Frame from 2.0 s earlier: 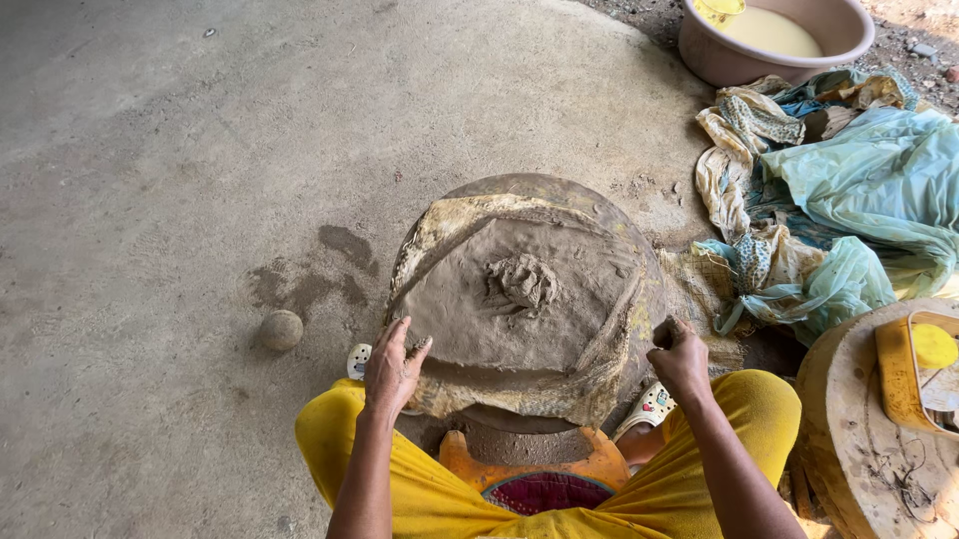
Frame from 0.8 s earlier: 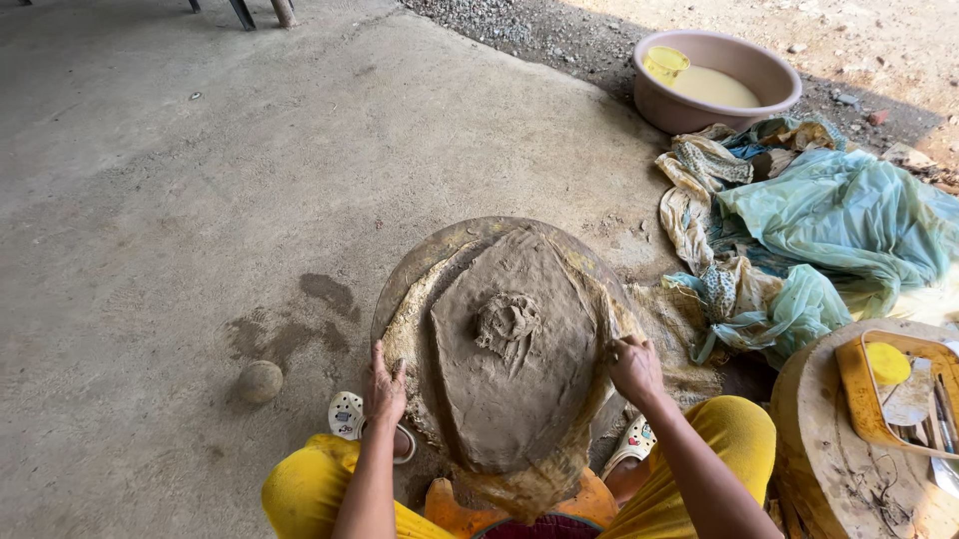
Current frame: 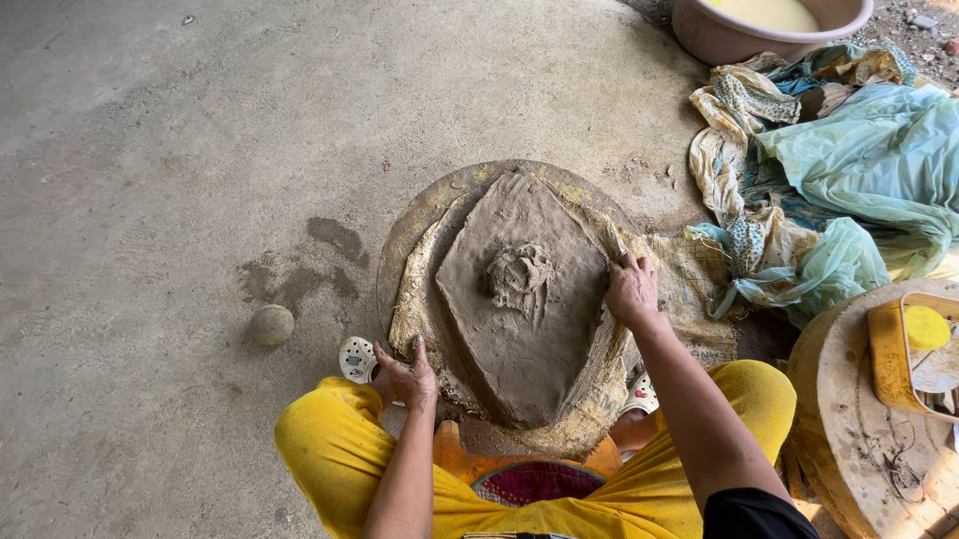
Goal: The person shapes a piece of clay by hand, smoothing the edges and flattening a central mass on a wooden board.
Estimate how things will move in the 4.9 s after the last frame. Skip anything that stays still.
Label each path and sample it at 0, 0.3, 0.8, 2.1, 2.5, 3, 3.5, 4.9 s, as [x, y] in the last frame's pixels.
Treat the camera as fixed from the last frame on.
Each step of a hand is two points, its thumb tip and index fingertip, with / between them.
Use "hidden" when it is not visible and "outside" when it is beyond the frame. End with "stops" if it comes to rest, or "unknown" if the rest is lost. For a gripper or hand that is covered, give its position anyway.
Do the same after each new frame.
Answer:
diamond-shaped clay slab with central lump: [521, 293] [518, 292] [516, 290] [520, 298] [523, 299] [528, 316] [485, 286] [501, 270]
clay-stained woven sack sheet: [521, 307] [520, 304] [520, 304] [520, 304] [520, 304] [527, 324] [493, 294] [499, 276]
round wooden turntable board: [512, 293] [512, 291] [512, 291] [512, 291] [512, 291] [529, 311] [504, 288] [515, 303]
left hand: [423, 338]/[371, 342] [418, 338]/[371, 345] [421, 339]/[373, 348] [440, 372]/[433, 381] [428, 368]/[428, 379] [380, 336]/[360, 339] [395, 341]/[350, 339] [385, 301]/[365, 305]
right hand: [619, 279]/[611, 269] [606, 328]/[602, 310] [601, 368]/[591, 348] [571, 428]/[567, 396] [577, 426]/[573, 424] [639, 404]/[628, 385] [578, 266]/[645, 191] [578, 230]/[577, 215]

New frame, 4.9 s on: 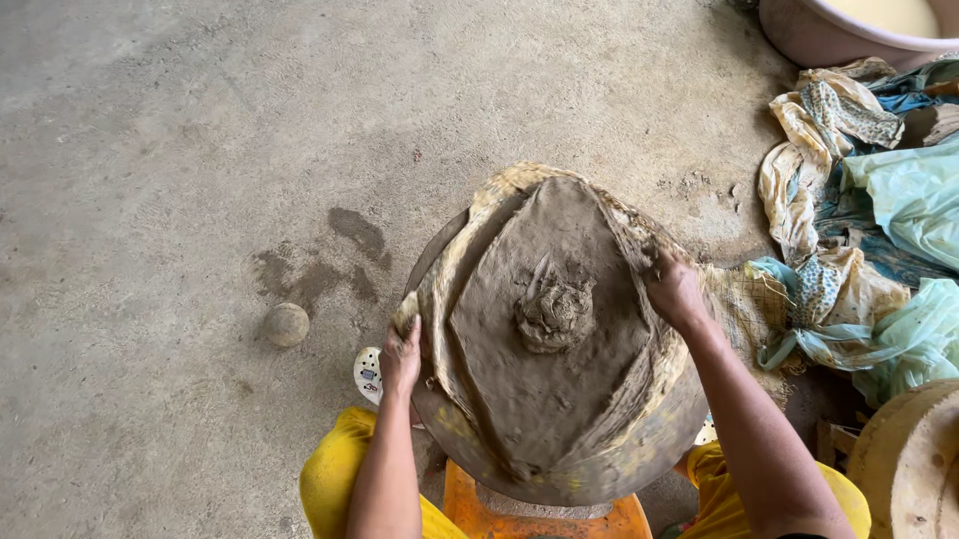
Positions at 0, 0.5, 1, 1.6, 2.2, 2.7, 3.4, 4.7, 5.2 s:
diamond-shaped clay slab with central lump: [550, 320] [557, 327] [554, 328] [552, 338] [549, 337] [560, 332] [564, 329] [557, 341] [556, 336]
clay-stained woven sack sheet: [544, 314] [553, 318] [554, 319] [553, 331] [556, 330] [571, 325] [574, 319] [555, 331] [549, 329]
left hand: [414, 321]/[393, 318] [425, 302]/[397, 302] [438, 320]/[408, 299] [443, 351]/[428, 359] [430, 312]/[417, 306] [435, 319]/[428, 312] [444, 318]/[437, 316] [409, 344]/[371, 331] [405, 346]/[397, 348]
right hand: [644, 272]/[644, 251] [637, 239]/[634, 222] [670, 306]/[712, 290] [673, 346]/[676, 338] [669, 330]/[670, 328] [685, 325]/[688, 323] [677, 312]/[681, 306] [705, 350]/[715, 333] [652, 305]/[646, 296]

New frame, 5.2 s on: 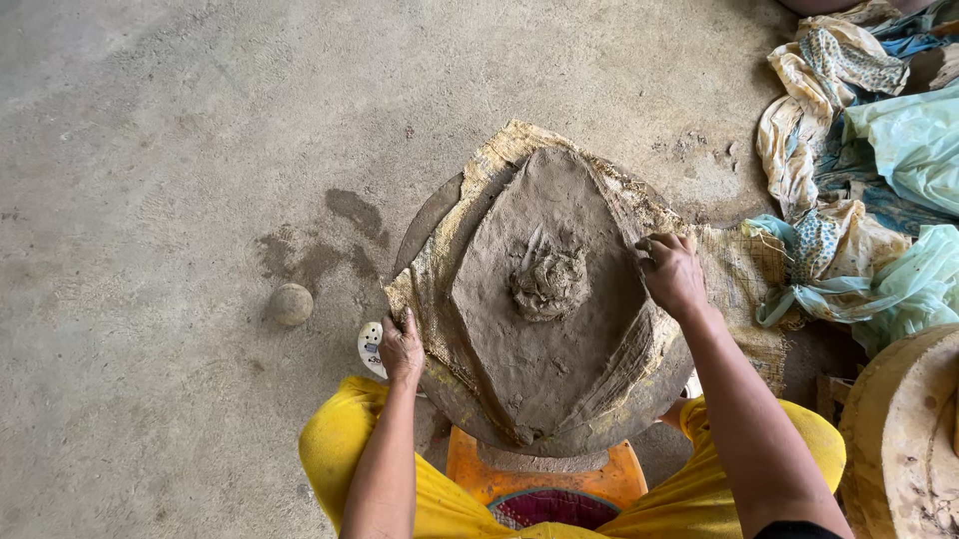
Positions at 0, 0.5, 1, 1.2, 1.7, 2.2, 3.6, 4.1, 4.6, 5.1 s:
left hand: [407, 312]/[400, 314] [410, 268]/[394, 267] [411, 256]/[385, 249] [413, 257]/[386, 253] [413, 254]/[386, 252] [414, 252]/[388, 251] [417, 251]/[398, 256] [417, 252]/[407, 263] [422, 265]/[402, 270] [412, 294]/[387, 297]
right hand: [646, 257]/[640, 249] [647, 234]/[645, 214] [648, 188]/[639, 174] [656, 191]/[632, 175] [653, 195]/[633, 183] [650, 211]/[634, 201] [646, 284]/[637, 271] [642, 315]/[635, 301] [616, 289]/[609, 293] [562, 277]/[552, 270]

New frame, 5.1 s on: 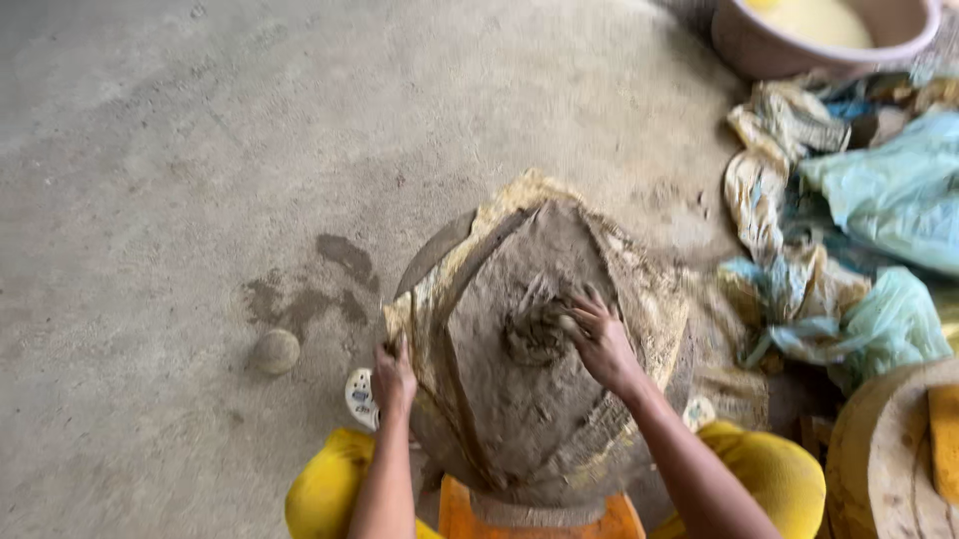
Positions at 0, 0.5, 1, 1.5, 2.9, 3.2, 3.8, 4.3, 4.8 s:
clay-stained woven sack sheet: [535, 329] [544, 336] [535, 346] [541, 366] [547, 347] stops
round wooden turntable board: [542, 347] [548, 350] [548, 343] [552, 366] [548, 345] stops
left hand: [400, 337]/[374, 340] [446, 400]/[417, 401] [533, 492]/[504, 476] [425, 389]/[423, 381] [439, 426]/[424, 409] [439, 422]/[426, 406] [464, 415]/[426, 421] stops
right hand: [560, 323]/[549, 316] [607, 341]/[626, 307] [649, 366]/[658, 346] [648, 409]/[656, 389] [664, 363]/[642, 336] [666, 391]/[643, 366] [655, 450]/[642, 405] [654, 454]/[644, 434] [665, 438]/[664, 426]

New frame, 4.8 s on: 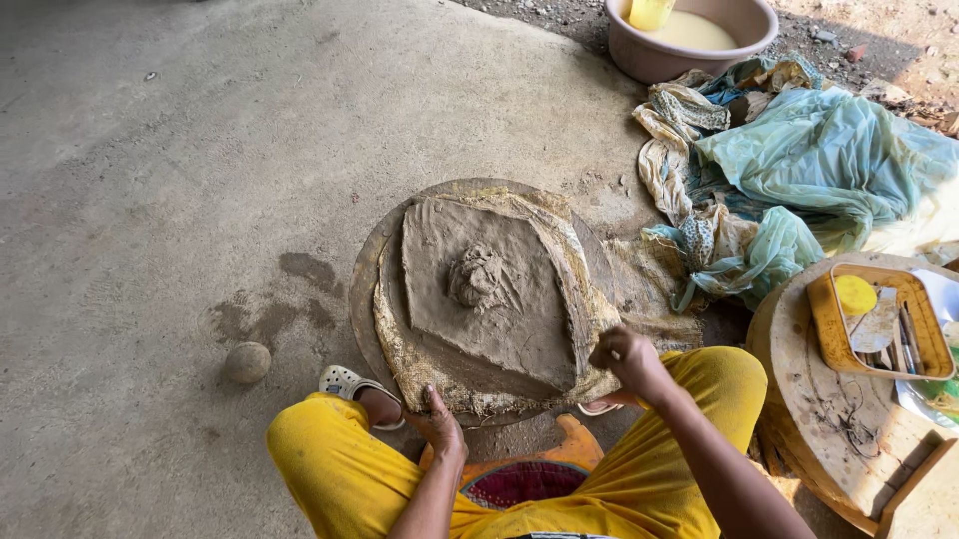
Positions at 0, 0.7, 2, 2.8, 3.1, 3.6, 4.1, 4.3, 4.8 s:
left hand: [432, 383]/[398, 405] [431, 385]/[396, 407] [422, 379]/[391, 398] [411, 367]/[377, 389] [386, 372]/[378, 378] [404, 362]/[379, 381] [403, 365]/[394, 378] [399, 361]/[384, 376] [398, 361]/[370, 377]
right hand: [595, 359]/[593, 351] [568, 319]/[566, 318] [481, 268]/[470, 256] [584, 280]/[571, 273] [582, 279]/[565, 275] [583, 284]/[573, 280] [576, 289]/[565, 278] [580, 293]/[564, 287] [574, 322]/[561, 311]

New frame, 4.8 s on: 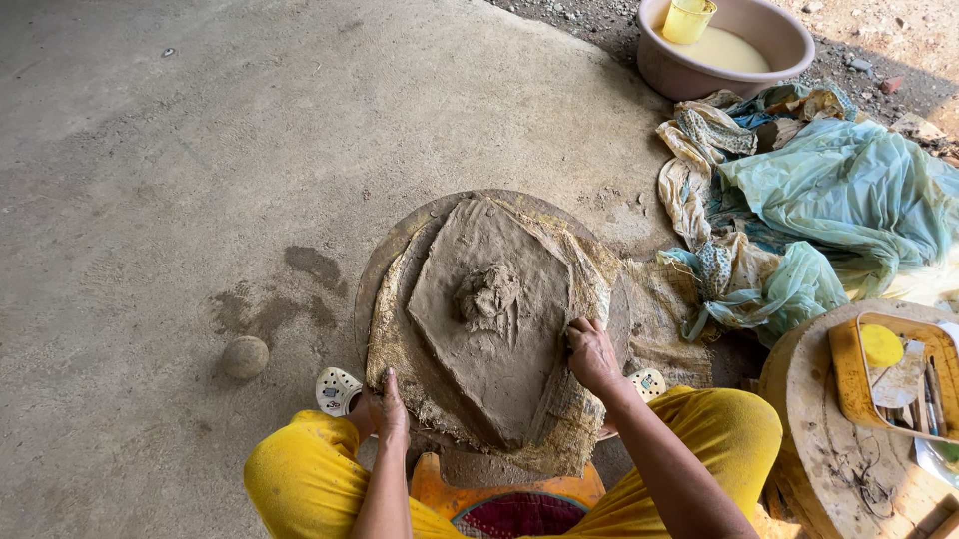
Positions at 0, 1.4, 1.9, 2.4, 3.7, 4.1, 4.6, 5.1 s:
clay-stained woven sack sheet: [491, 329] [488, 332] [490, 332] [492, 329] [509, 322] [504, 314] [491, 306] [494, 299]
left hand: [392, 370]/[362, 383] [371, 376]/[359, 376] [387, 369]/[359, 379] [367, 386]/[369, 389] [377, 354]/[341, 353] [375, 363]/[353, 365] [407, 400]/[372, 417] [484, 445]/[436, 448]
right hand: [578, 345]/[566, 332] [604, 303]/[587, 284] [579, 307]/[570, 293] [575, 379]/[564, 362] [620, 390]/[627, 376] [629, 325]/[635, 307] [607, 283]/[601, 279] [576, 360]/[579, 358]

